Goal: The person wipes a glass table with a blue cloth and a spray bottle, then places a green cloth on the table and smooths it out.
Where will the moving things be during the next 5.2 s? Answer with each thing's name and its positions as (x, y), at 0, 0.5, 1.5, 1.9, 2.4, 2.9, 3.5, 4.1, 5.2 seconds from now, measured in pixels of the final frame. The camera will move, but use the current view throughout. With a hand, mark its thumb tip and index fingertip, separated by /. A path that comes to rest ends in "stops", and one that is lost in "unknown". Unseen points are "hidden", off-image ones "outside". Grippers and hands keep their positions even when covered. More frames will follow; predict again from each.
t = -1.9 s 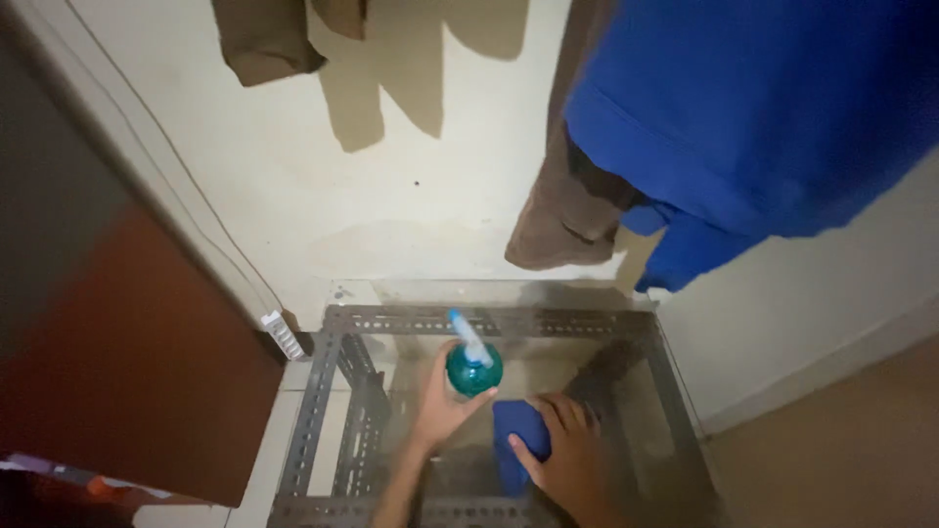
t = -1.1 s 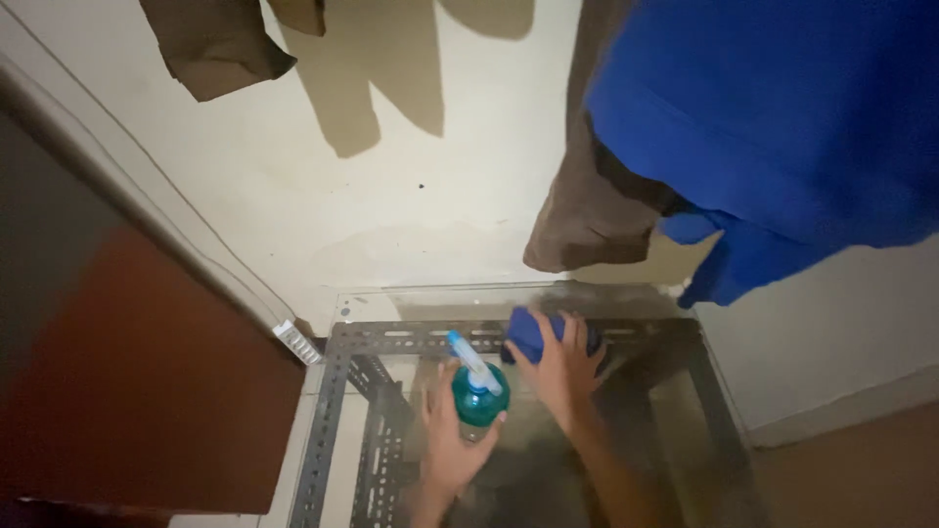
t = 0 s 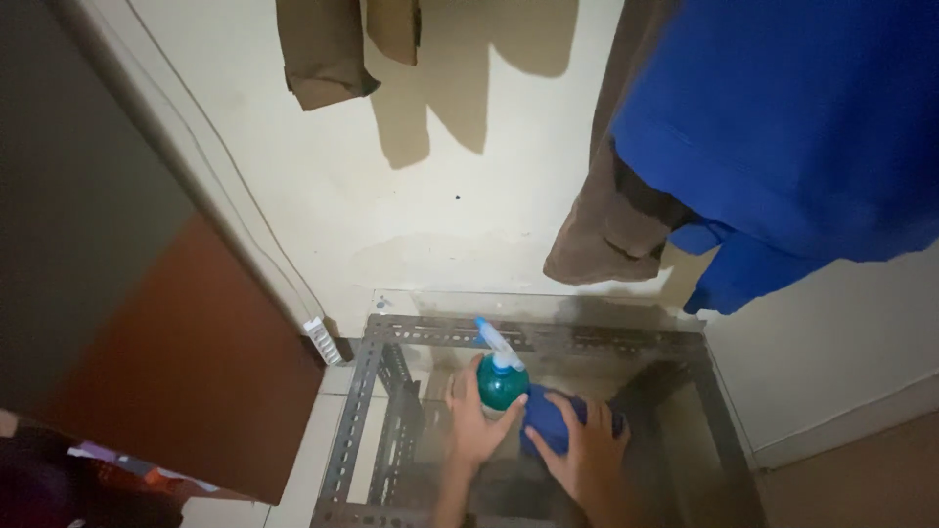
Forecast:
teal spray bottle: (502, 377) (492, 373) (497, 375) (494, 374) (494, 371) (489, 372) (493, 372) (484, 373) (483, 371)
blue cloth: (563, 422) (561, 392) (550, 346) (552, 369) (553, 447) (546, 356) (539, 345) (551, 459) (540, 359)
left hand: (521, 397)/(484, 354) (515, 392)/(465, 356) (519, 393)/(473, 352) (516, 390)/(474, 352) (516, 389)/(473, 353) (512, 390)/(468, 354) (515, 391)/(468, 354) (507, 388)/(462, 356) (507, 387)/(460, 355)
right hand: (526, 433)/(548, 397) (527, 402)/(552, 367) (522, 364)/(539, 328) (520, 391)/(537, 349) (517, 464)/(537, 424) (517, 375)/(534, 339) (520, 367)/(526, 322) (515, 478)/(530, 436) (514, 378)/(524, 339)

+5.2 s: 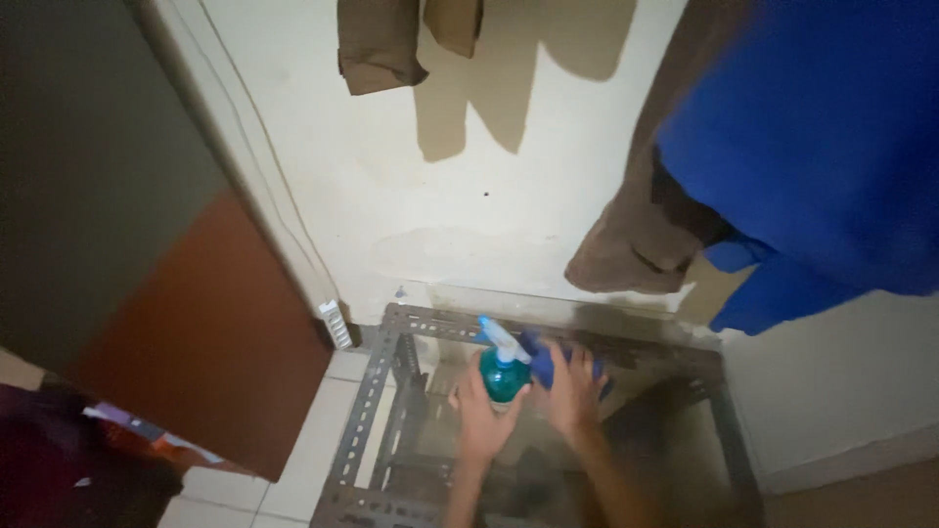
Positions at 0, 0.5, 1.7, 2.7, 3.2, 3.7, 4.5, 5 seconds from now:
teal spray bottle: (503, 371) (503, 376) (495, 377) (612, 371) (585, 371) (532, 358) (538, 355) (524, 363)
blue cloth: (559, 364) (569, 442) (546, 365) (549, 377) (475, 443) (459, 407) (457, 355) (453, 442)
left hand: (526, 389)/(480, 353) (526, 395)/(482, 356) (515, 396)/(469, 363) (568, 368)/(552, 343) (476, 441)/(455, 417) (498, 392)/(458, 364) (485, 352)/(460, 331) (490, 454)/(462, 420)
right hand: (532, 381)/(544, 343) (533, 453)/(553, 416) (524, 396)/(529, 351) (578, 377)/(629, 361) (559, 388)/(607, 356) (508, 379)/(552, 340) (513, 376)/(556, 343) (501, 386)/(544, 347)

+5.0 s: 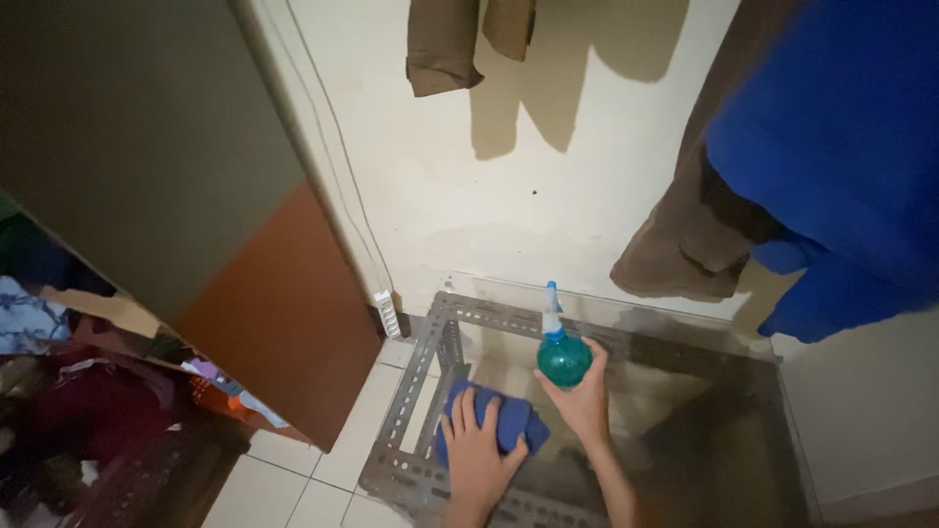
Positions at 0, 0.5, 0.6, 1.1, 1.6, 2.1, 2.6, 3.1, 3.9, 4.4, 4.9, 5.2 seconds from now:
teal spray bottle: (562, 353) (565, 354) (565, 355) (496, 388) (302, 420) (387, 441) (397, 462) (400, 450) (391, 452) stops
blue cloth: (489, 421) (491, 409) (493, 399) (446, 404) (488, 400) (477, 348) (472, 343) (472, 345) (426, 385) (419, 374) (418, 397) (414, 398)
left hand: (523, 436)/(499, 402) (524, 415)/(497, 386) (525, 401)/(499, 374) (517, 406)/(471, 365) (311, 405)/(288, 394) (395, 445)/(394, 431) (406, 469)/(413, 449) (401, 464)/(398, 438) (410, 396)/(399, 374) (413, 410)/(402, 390) (409, 414)/(397, 403) (415, 411)/(401, 396)
right hand: (538, 372)/(584, 340) (541, 372)/(585, 342) (540, 375)/(585, 342) (490, 415)/(525, 362) (468, 429)/(491, 375) (471, 367)/(487, 323) (472, 365)/(483, 320) (474, 365)/(485, 325) (449, 390)/(449, 363) (429, 387)/(435, 359) (430, 390)/(435, 365) (428, 397)/(435, 370)

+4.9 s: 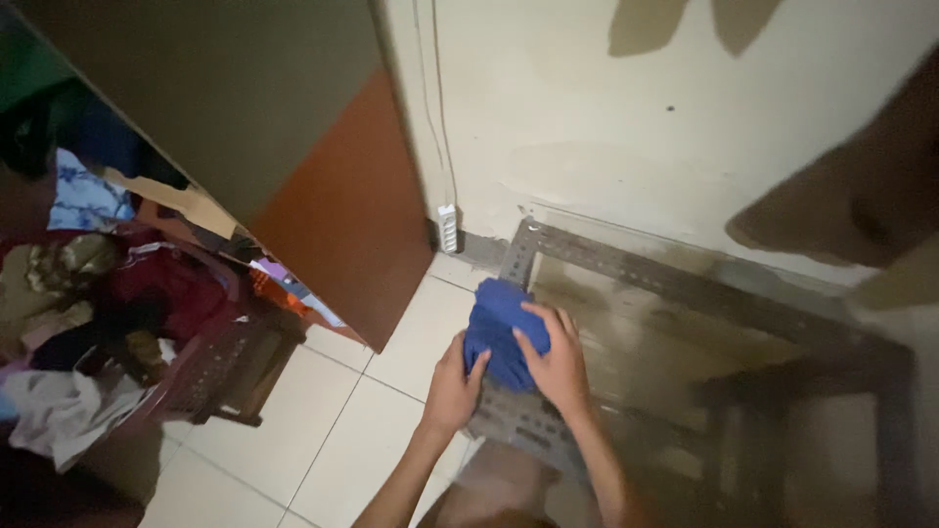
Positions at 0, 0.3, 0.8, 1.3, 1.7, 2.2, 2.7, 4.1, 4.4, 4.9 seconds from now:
blue cloth: (506, 334) (512, 323) (520, 317) (415, 334) (425, 320) (495, 355) (479, 345) stops
green cloth: (32, 125) (32, 125) (32, 125) (32, 125) (32, 125) (32, 125) (32, 125) (32, 125) (5, 90) (5, 100)
left hand: (488, 346)/(471, 331) (492, 342)/(474, 324) (495, 333)/(476, 316) (391, 346)/(361, 291) (414, 313)/(396, 309) (461, 332)/(474, 347) (378, 343)/(397, 348) (116, 152)/(119, 148) (103, 173)/(99, 153) (96, 161)/(110, 159)
right hand: (516, 326)/(523, 300) (516, 334)/(525, 307) (520, 324)/(530, 308) (395, 319)/(408, 300) (467, 309)/(464, 304) (470, 312)/(462, 311) (423, 337)/(420, 335) (166, 248)/(160, 242) (175, 250)/(169, 246) (162, 246)/(159, 236)

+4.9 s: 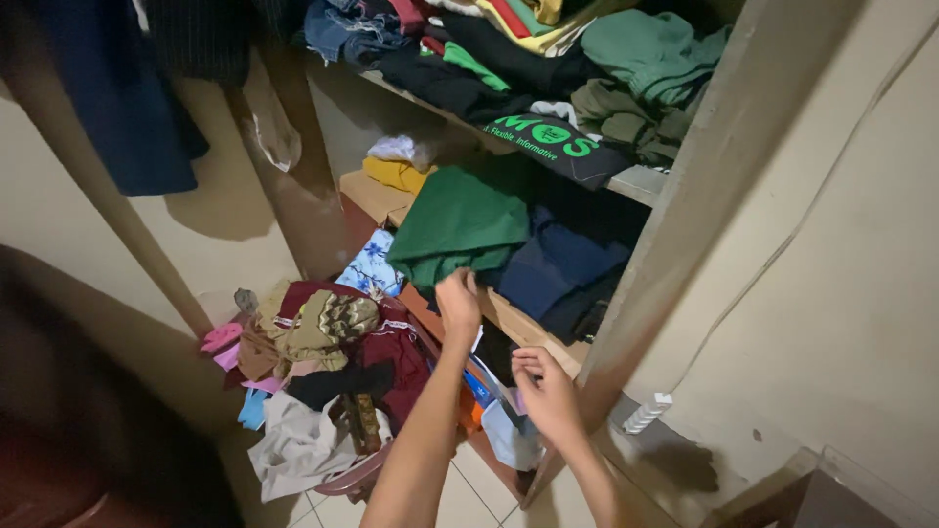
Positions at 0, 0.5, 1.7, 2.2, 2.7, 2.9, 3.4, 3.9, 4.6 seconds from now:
green cloth: (461, 227) (433, 483) outside outside outside outside outside outside outside
left hand: (470, 276)/(474, 276) (506, 451)/(511, 447) (858, 497)/(885, 481) outside outside outside outside outside outside
right hand: (519, 369)/(514, 357) (487, 418)/(484, 411) outside outside outside outside outside outside outside

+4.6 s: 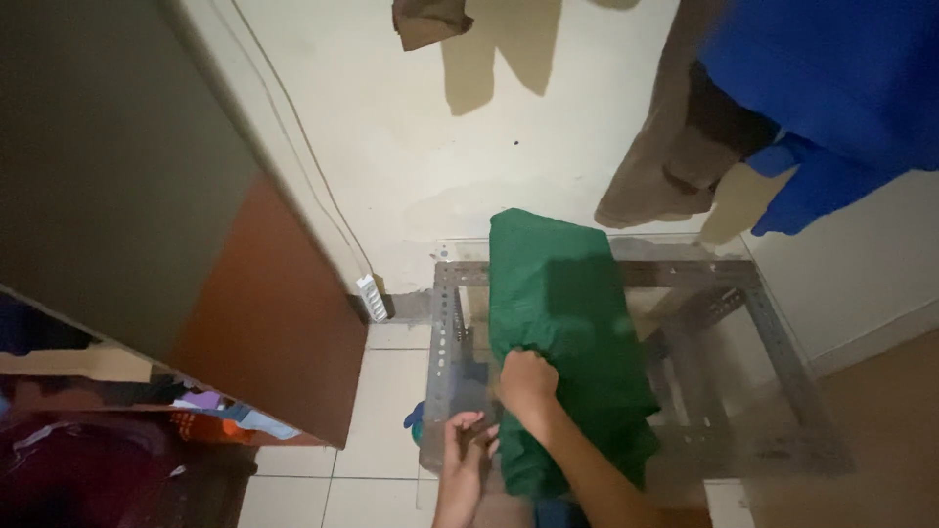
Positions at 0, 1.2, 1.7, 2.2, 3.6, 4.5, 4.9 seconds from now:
green cloth: (568, 349) (619, 342) (537, 366) (575, 362) (576, 365) (607, 353) (593, 355)
left hand: (480, 430)/(476, 420) (554, 413)/(540, 372) (486, 446)/(460, 408) (510, 405)/(486, 365) (558, 386)/(534, 343) (530, 393)/(504, 350) (535, 392)/(510, 350)
right hand: (513, 371)/(516, 370) (577, 386)/(622, 353) (515, 387)/(535, 375) (778, 334)/(766, 342) (667, 365)/(677, 339) (811, 418)/(803, 397) (871, 405)/(896, 415)

